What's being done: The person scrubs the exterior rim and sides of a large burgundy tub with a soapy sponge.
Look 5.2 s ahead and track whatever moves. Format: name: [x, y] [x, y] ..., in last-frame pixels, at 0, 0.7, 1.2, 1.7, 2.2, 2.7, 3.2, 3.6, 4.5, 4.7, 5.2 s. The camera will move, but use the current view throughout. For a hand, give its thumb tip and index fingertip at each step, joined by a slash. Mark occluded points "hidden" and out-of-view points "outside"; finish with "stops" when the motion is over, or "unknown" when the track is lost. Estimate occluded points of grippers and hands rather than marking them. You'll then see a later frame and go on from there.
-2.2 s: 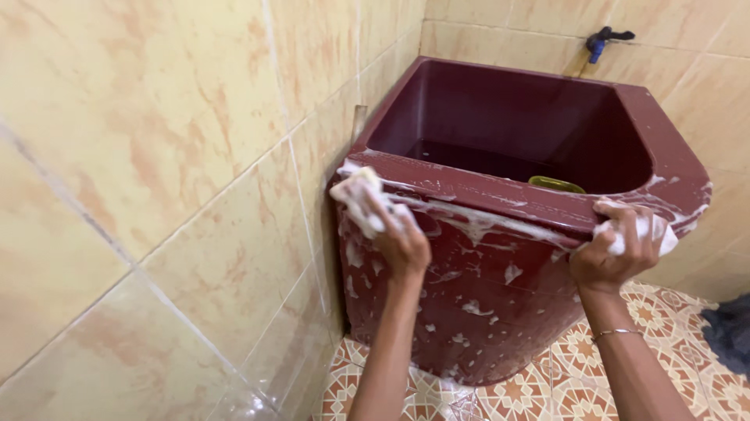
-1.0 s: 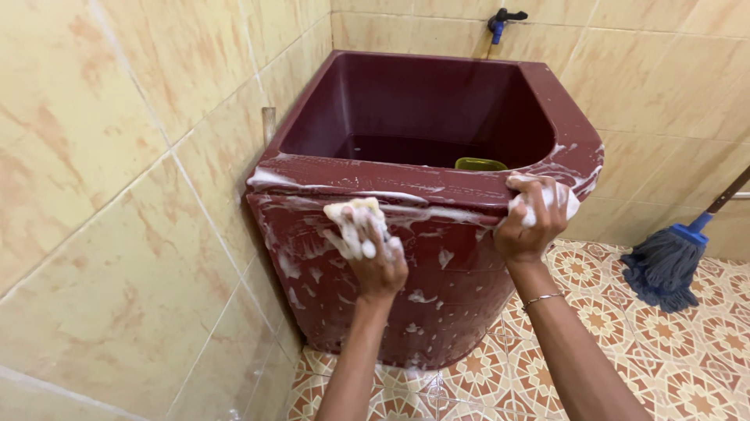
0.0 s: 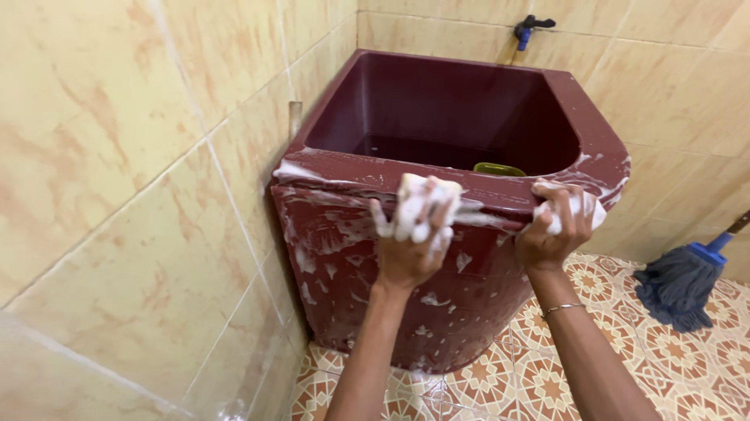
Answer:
soapy yellow and green sponge: [429, 196] [403, 188] [352, 197] [313, 239] [410, 236] [385, 224] [386, 227] [402, 240] [295, 203] [300, 213] [311, 265]
left hand: [445, 225]/[445, 189] [432, 193]/[426, 175] [378, 219]/[360, 189] [344, 249]/[314, 226] [426, 249]/[420, 225] [411, 240]/[393, 216] [408, 240]/[394, 218] [412, 251]/[409, 234] [326, 213]/[294, 193] [330, 222]/[298, 202] [337, 271]/[305, 255]

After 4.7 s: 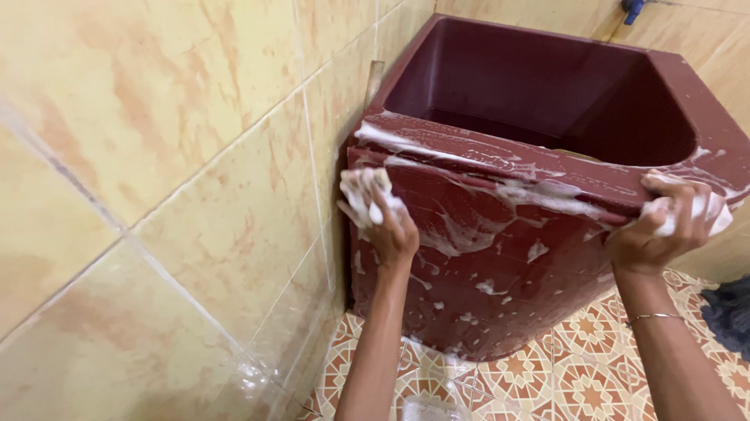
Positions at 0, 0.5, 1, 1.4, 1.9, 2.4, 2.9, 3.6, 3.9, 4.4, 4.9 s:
soapy yellow and green sponge: [366, 187] [366, 241] [371, 236] [416, 251] [404, 230] [403, 237] [457, 248] [466, 242] [467, 212] [464, 219] [369, 200]
left hand: [394, 200]/[366, 175] [391, 251]/[362, 230] [403, 241]/[372, 226] [432, 261]/[419, 239] [434, 237]/[402, 217] [431, 249]/[408, 228] [468, 258]/[465, 235] [477, 252]/[476, 227] [493, 237]/[476, 205] [478, 234]/[475, 212] [397, 215]/[365, 188]

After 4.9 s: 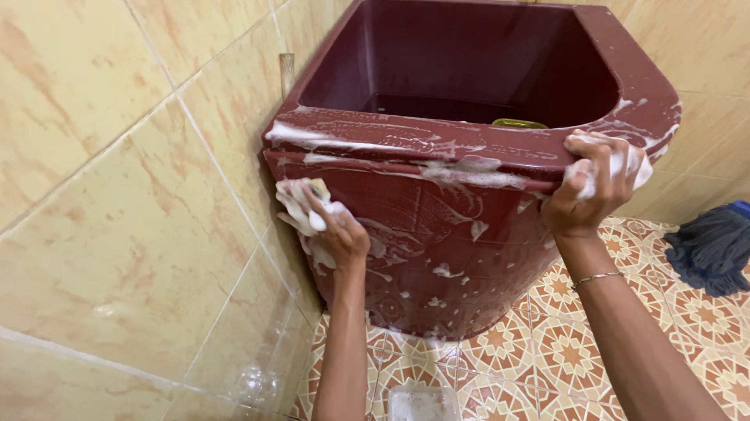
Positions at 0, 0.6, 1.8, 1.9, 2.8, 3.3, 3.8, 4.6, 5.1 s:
soapy yellow and green sponge: [304, 198] [406, 194] [368, 223] [376, 227] [414, 240] [330, 230] [451, 212] [445, 245] [438, 238]
left hand: [335, 209]/[299, 185] [428, 216]/[412, 184] [393, 235]/[360, 215] [400, 240]/[378, 219] [424, 249]/[422, 232] [367, 233]/[328, 217] [465, 230]/[453, 200] [397, 243]/[399, 224] [390, 255]/[403, 244]
right hand: [580, 164]/[572, 149] [583, 163]/[572, 148] [587, 162]/[575, 151] [584, 162]/[572, 149] [585, 161]/[575, 146] [582, 163]/[571, 147] [581, 163]/[574, 143] [527, 189]/[552, 157] [449, 265]/[428, 244]

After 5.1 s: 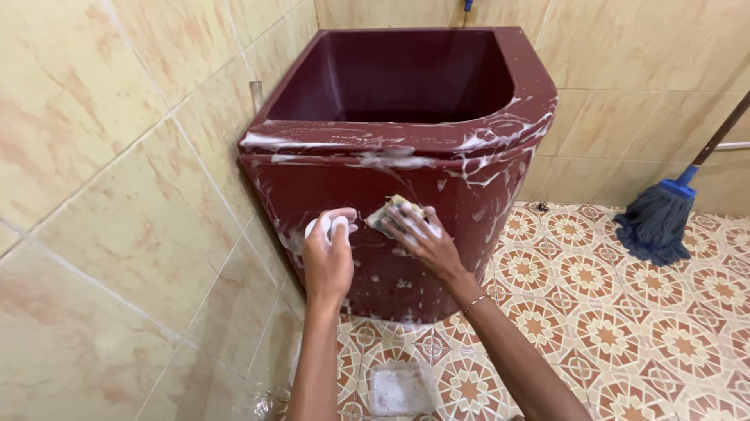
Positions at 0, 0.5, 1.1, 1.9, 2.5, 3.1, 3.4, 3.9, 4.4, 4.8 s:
soapy yellow and green sponge: [395, 218] [418, 187] [413, 207] [416, 199] [414, 196] [486, 199] [492, 177] [476, 202] [460, 217] [435, 200]
left hand: [341, 222]/[352, 214] [326, 215]/[337, 206] [322, 217]/[331, 206] [324, 219]/[330, 208] [328, 224]/[334, 213] [338, 227]/[342, 218] [344, 227]/[347, 218] [346, 227]/[350, 217] [337, 227]/[342, 218] [334, 228]/[338, 219]
right hand: [406, 239]/[385, 221] [400, 204]/[411, 178] [410, 222]/[398, 208] [412, 213]/[401, 198] [417, 206]/[390, 193] [472, 207]/[511, 188] [475, 190]/[511, 172] [463, 210]/[501, 193] [449, 227]/[470, 206] [425, 211]/[432, 189]

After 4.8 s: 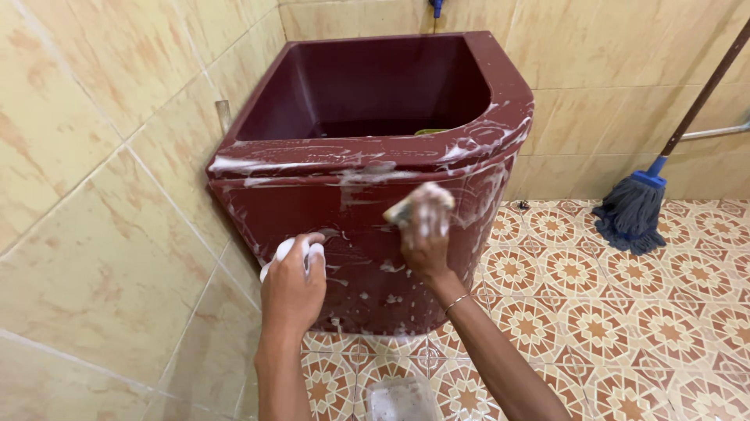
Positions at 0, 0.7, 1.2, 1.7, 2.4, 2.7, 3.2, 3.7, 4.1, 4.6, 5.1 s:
soapy yellow and green sponge: [417, 206] [426, 208] [377, 224] [434, 185] [456, 155] [463, 152] [413, 164] [390, 162] [404, 162] [367, 160] [378, 163]
left hand: [315, 249]/[319, 238] [298, 257]/[302, 245] [299, 260]/[301, 248] [295, 261]/[297, 250] [312, 251]/[315, 241] [305, 253]/[308, 241] [298, 254]/[301, 241] [290, 254]/[292, 241] [284, 257]/[287, 244] [254, 265]/[258, 249] [254, 266]/[260, 251]
right hand: [408, 218]/[414, 196] [415, 220]/[417, 199] [391, 234]/[359, 224] [427, 193]/[436, 171] [457, 154]/[461, 134] [462, 149]/[464, 132] [409, 173]/[407, 141] [381, 168]/[388, 136] [404, 168]/[401, 144] [368, 158]/[365, 136] [383, 177]/[378, 145]

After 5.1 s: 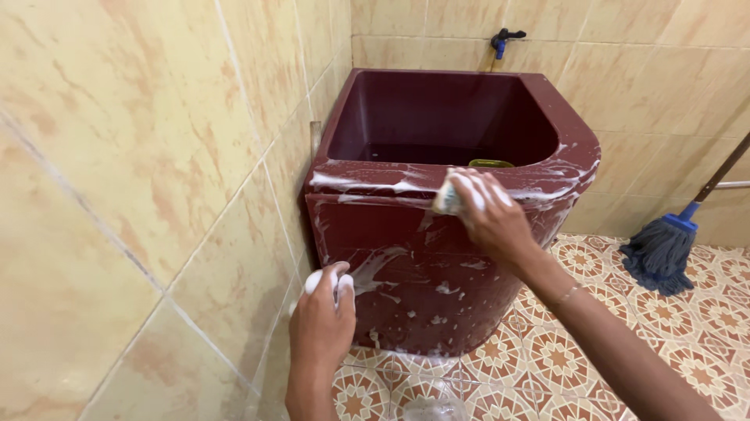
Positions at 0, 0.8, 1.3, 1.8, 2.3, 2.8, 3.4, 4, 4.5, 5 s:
soapy yellow and green sponge: [454, 193] [404, 187] [377, 185] [374, 182] [330, 182] [406, 222] [419, 243] [435, 249] [432, 246] [412, 233]
left hand: [345, 280]/[345, 266] [338, 283]/[339, 267] [336, 284]/[336, 268] [323, 287]/[323, 272] [321, 291]/[320, 273] [323, 289]/[323, 274] [330, 289]/[329, 273] stops
right hand: [456, 206]/[456, 176] [406, 206]/[402, 170] [383, 194]/[376, 167] [374, 189]/[373, 161] [355, 189]/[325, 167] [419, 239]/[396, 231] [432, 253]/[413, 250] [449, 260]/[428, 255] [444, 262]/[427, 251] [422, 244]/[403, 234]

